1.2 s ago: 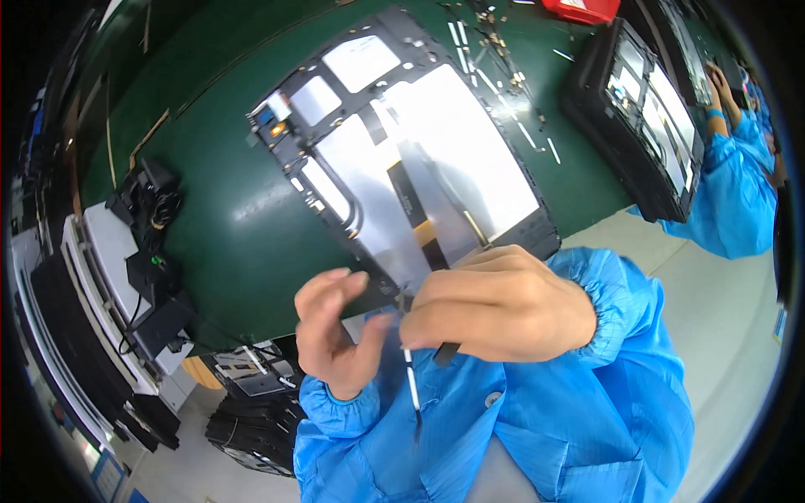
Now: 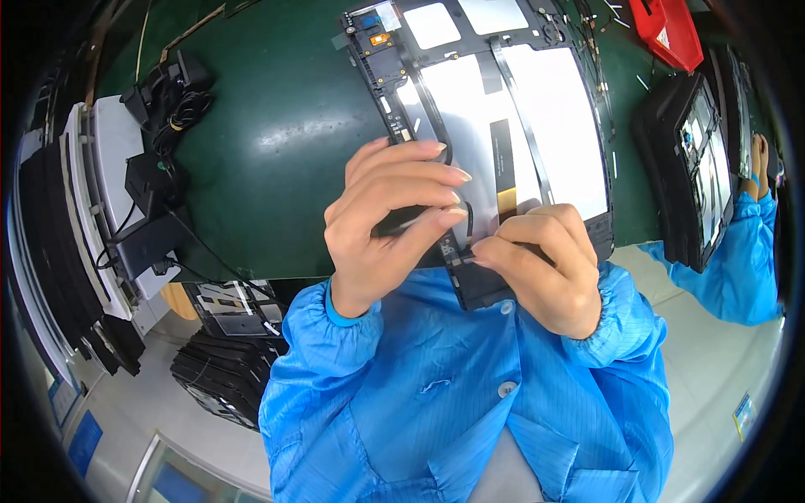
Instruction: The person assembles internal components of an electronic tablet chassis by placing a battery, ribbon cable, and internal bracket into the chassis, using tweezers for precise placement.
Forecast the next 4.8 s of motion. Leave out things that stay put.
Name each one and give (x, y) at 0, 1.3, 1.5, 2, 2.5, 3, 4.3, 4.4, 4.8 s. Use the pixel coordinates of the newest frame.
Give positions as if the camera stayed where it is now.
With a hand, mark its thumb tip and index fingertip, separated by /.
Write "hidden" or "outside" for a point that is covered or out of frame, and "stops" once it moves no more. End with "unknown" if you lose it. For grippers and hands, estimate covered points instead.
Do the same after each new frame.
thin black ribbon cable: (469, 216) (469, 194) (468, 194) (465, 153) stops
black tweezers: (533, 251) hidden hidden hidden hidden (623, 253) (539, 133) (528, 130) (511, 130)
left hand: (458, 209)/(447, 198) (466, 170)/(462, 167) (460, 174)/(458, 153) (484, 273)/(457, 160) (453, 160)/(461, 99) (463, 260)/(449, 208) (472, 280)/(462, 214) (470, 293)/(462, 216) (469, 314)/(462, 204)
right hand: (503, 271)/(491, 243) (503, 277)/(487, 248) (502, 278)/(486, 248) (517, 291)/(510, 257) (479, 331)/(476, 261) (589, 333)/(525, 193) (481, 151)/(493, 130) (475, 142)/(487, 118) (465, 137)/(484, 111)

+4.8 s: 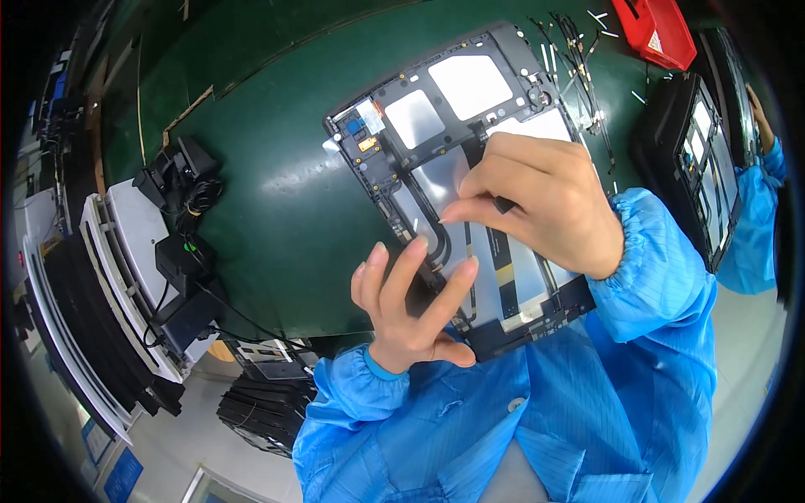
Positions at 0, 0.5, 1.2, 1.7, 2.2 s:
black tablet chassis with silver panel: (458, 184) (458, 184) (458, 184) (466, 181) outside
thin black ribbon cable: (468, 229) (468, 229) (468, 229) (439, 232) outside
black tweezers: (504, 205) (499, 208) (632, 238) (640, 263) hidden
left hand: (478, 368)/(469, 267) (477, 363)/(466, 256) (481, 265)/(466, 193) (398, 333)/(432, 263) (385, 251)/(342, 211)
right hand: (462, 217)/(477, 191) (460, 219)/(476, 188) (601, 221)/(608, 187) (602, 262)/(599, 191) outside

